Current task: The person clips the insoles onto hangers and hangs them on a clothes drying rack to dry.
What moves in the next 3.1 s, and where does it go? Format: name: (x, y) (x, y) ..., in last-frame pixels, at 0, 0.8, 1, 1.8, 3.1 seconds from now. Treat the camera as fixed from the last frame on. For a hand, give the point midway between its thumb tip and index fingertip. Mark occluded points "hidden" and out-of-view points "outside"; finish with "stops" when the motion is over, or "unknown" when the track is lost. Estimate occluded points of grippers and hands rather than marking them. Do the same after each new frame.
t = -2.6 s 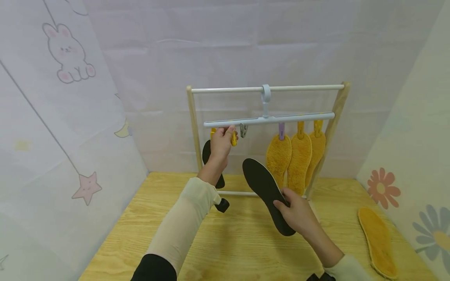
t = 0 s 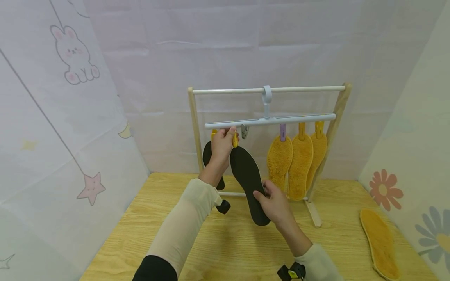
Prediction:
black insole: (250, 184) (248, 180) (247, 180) (243, 179) (241, 176)
right hand: (259, 191) (255, 188) (254, 187) (250, 187) (249, 189)

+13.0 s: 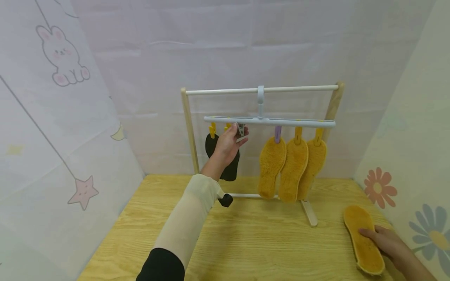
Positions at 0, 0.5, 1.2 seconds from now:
yellow fleece insole: (364, 240) (357, 238) (352, 236)
right hand: (367, 234) (362, 228) (355, 225)

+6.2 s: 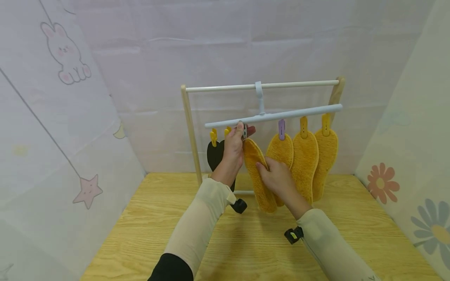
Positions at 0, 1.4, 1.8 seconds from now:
right hand: (265, 167) (251, 143) (251, 143)

